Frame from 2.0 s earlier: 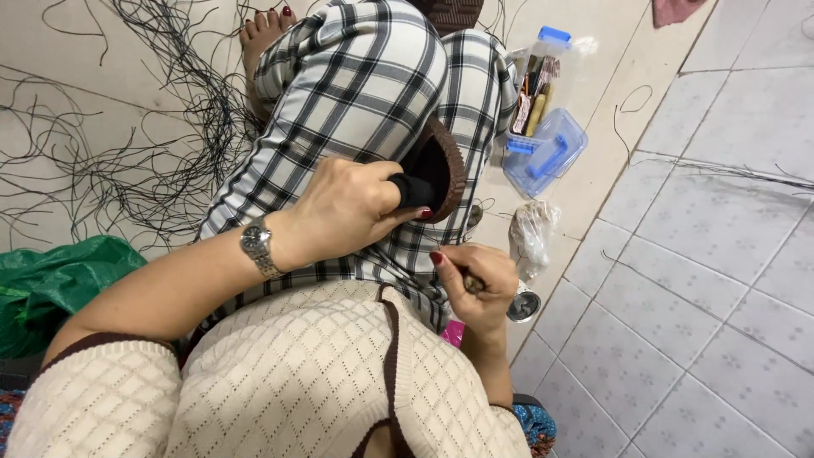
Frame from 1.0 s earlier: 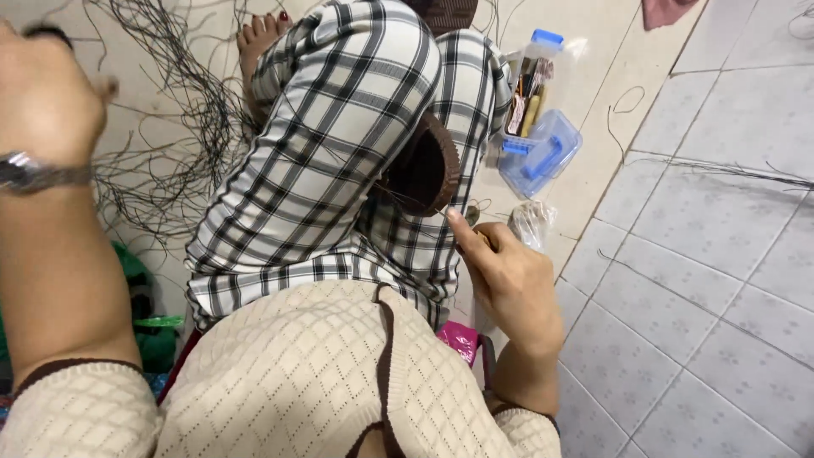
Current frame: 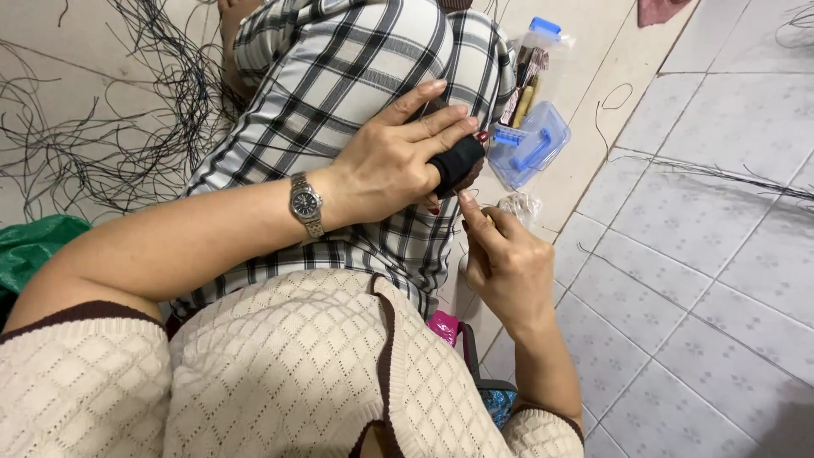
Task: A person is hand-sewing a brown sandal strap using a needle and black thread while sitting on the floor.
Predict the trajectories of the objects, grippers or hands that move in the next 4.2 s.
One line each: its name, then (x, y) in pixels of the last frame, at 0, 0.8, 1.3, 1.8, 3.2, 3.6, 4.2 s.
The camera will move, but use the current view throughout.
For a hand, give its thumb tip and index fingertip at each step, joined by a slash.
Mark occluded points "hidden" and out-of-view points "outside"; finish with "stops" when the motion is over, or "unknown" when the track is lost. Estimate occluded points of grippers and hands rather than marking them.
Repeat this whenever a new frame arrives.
brown sandal: (458, 153) (440, 154) (442, 147) (442, 144) (434, 148) stops
wooden-handled sewing awl: (485, 218) (461, 224) (487, 267) (499, 264) (466, 265) (645, 294) (468, 240)
black sewing thread: (293, 149) (428, 196) (447, 220) (451, 228) (414, 230) (523, 231) (422, 211)
left hand: (439, 184)/(451, 159) (406, 213)/(416, 197) (417, 209)/(437, 190) (429, 207)/(438, 188) (398, 220)/(393, 214) outside (388, 212)/(373, 210)
right hand: (478, 229)/(461, 194) (462, 226)/(456, 207) (459, 268)/(465, 244) (460, 257)/(463, 250) (425, 259)/(424, 236) (697, 303)/(712, 305) (432, 216)/(435, 221)

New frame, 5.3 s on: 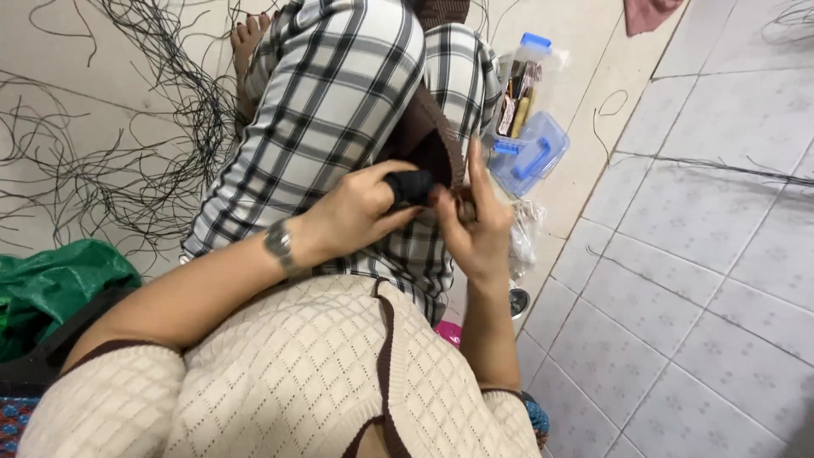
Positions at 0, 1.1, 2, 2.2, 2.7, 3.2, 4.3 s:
brown sandal: (429, 140) (436, 161) (440, 146) (437, 140) (425, 147) stops
wooden-handled sewing awl: (467, 210) (473, 235) (462, 222) (462, 226) (456, 229) (488, 282) (652, 296)
black sewing thread: (430, 207) hidden hidden hidden (425, 201) (454, 241) (536, 254)
left hand: (414, 205)/(408, 189) (410, 196)/(422, 170) (432, 174)/(445, 145) (426, 187)/(420, 170) (397, 209)/(410, 192) (404, 206)/(427, 184) (98, 2)/outside
right hand: (445, 195)/(458, 163) (460, 235)/(439, 204) (458, 227)/(448, 195) (446, 221)/(452, 193) (455, 224)/(451, 210) (476, 285)/(469, 249) (693, 291)/(703, 291)

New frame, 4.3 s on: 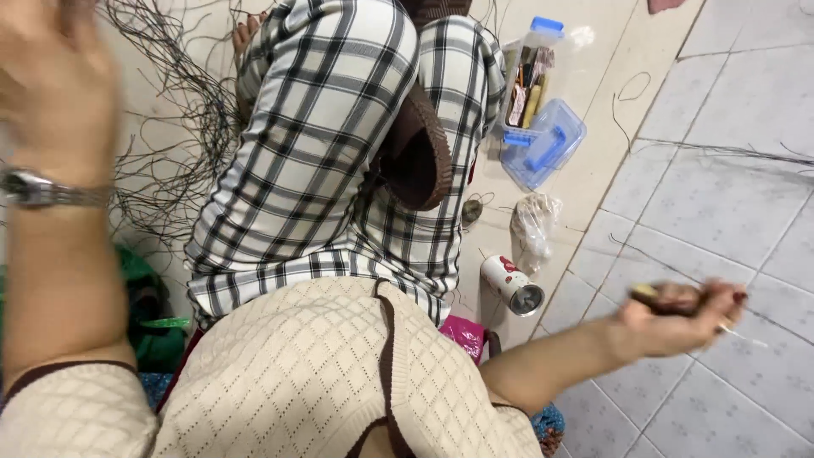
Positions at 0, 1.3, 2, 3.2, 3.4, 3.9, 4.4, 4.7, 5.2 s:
brown sandal: (417, 150) (417, 150) (437, 150) (420, 158) (420, 158) (417, 151) stops
wooden-handled sewing awl: (669, 300) (480, 238) (481, 237) (447, 234) (454, 240) (464, 275) (487, 268) (469, 293) (449, 276)
black sewing thread: (541, 258) (380, 174) hidden (420, 208) (424, 218) (424, 245) (420, 225) (420, 237) (401, 242)
left hand: (97, 12)/(84, 2) (186, 49)/(158, 52) (429, 186)/(439, 167) (394, 223)/(403, 206) (396, 243)/(404, 226) (408, 218)/(415, 200) (361, 185)/(369, 177) (382, 200)/(387, 201) (374, 235)/(373, 232)
right hand: (713, 296)/(724, 295) (466, 242)/(455, 208) (471, 251)/(457, 200) (445, 234)/(442, 219) (464, 256)/(448, 224) (433, 273)/(440, 269) (452, 251)/(473, 236) (430, 292)/(429, 290) (420, 269)/(414, 253)

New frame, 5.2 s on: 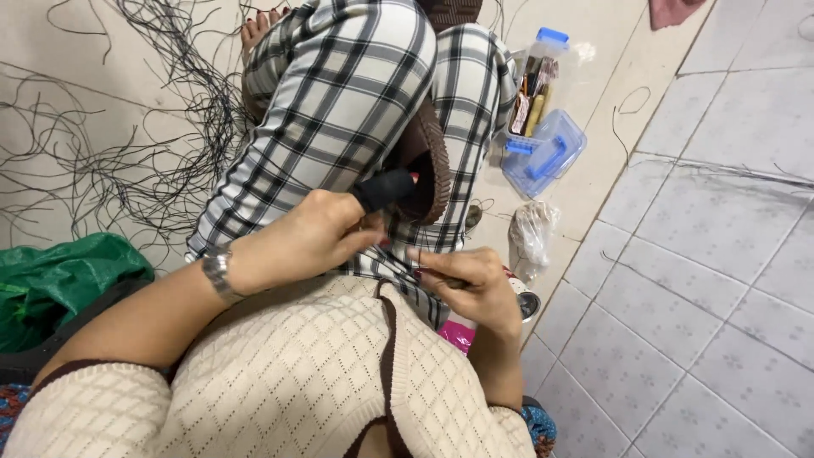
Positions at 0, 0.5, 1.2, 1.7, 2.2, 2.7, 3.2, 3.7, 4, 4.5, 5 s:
wooden-handled sewing awl: (450, 279) (730, 352) (457, 254) (411, 320) (463, 239) (482, 250) (473, 244) (456, 247) (456, 243) (495, 296) (477, 292)
black sewing thread: (402, 244) (541, 256) (420, 221) (392, 237) hidden hidden hidden (423, 213) (432, 218) (455, 244) (436, 252)
left hand: (375, 236)/(374, 233) (89, 21)/(87, 18) (410, 203)/(371, 213) (398, 228)/(374, 219) (333, 153)/(281, 126) (430, 205)/(424, 190) (421, 208)/(422, 187) (411, 222)/(394, 203) (397, 240)/(414, 229) (403, 237)/(417, 216) (412, 229)/(424, 209)
right hand: (421, 271)/(415, 255) (745, 332)/(755, 334) (430, 230)/(427, 238) (404, 325)/(384, 308) (453, 245)/(437, 216) (468, 256)/(454, 213) (467, 256)/(451, 219) (453, 254)/(442, 226) (455, 243)/(451, 226) (488, 307)/(479, 269) (439, 283)/(446, 275)

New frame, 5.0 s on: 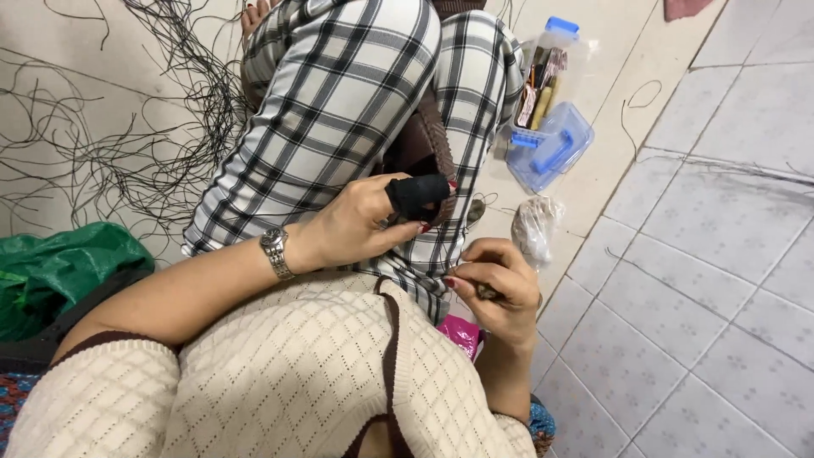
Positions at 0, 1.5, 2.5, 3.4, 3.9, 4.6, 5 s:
brown sandal: (426, 150) (422, 148) (429, 130) (430, 133) (439, 137) (436, 125) (427, 137)
wooden-handled sewing awl: (485, 290) (651, 286) (455, 201) (484, 259) (479, 245) (469, 225) (451, 245)
black sewing thread: (443, 248) (530, 248) (424, 216) (378, 176) hidden hidden (420, 220)
left hand: (419, 224)/(432, 203) (244, 98)/(240, 77) (411, 216)/(382, 205) (107, 51)/(99, 52) (417, 218)/(399, 190) (427, 172)/(425, 166) (407, 231)/(392, 209)
right hand: (446, 279)/(452, 271) (655, 269)/(702, 262) (425, 188)/(448, 160) (469, 262)/(465, 225) (466, 249)/(450, 217) (463, 240)/(449, 200) (449, 246)/(443, 221)

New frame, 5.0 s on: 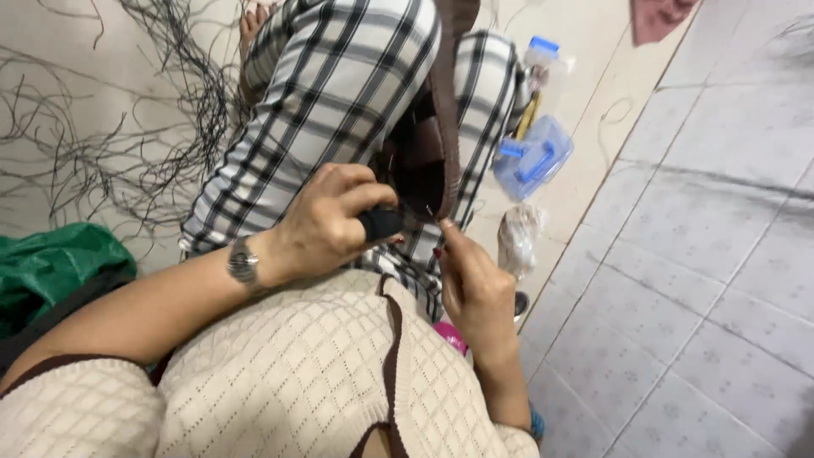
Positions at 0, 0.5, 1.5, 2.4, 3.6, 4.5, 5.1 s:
wooden-handled sewing awl: (448, 244) (447, 238) (481, 273) (493, 298) (472, 192) (460, 235) (472, 255)
black sewing thread: (417, 219) (426, 216) (420, 233) (440, 256) (428, 212) (426, 205) (379, 172)
left hand: (405, 230)/(390, 209) (403, 232)/(412, 217) (389, 204)/(389, 197) (401, 223)/(408, 209) (416, 211)/(391, 202) (422, 189)/(381, 196) (146, 38)/(134, 31)
right hand: (446, 245)/(440, 221) (454, 238)/(446, 218) (444, 263)/(462, 248) (461, 288)/(462, 298) (438, 173)/(465, 132) (434, 212)/(429, 225) (459, 265)/(451, 229)

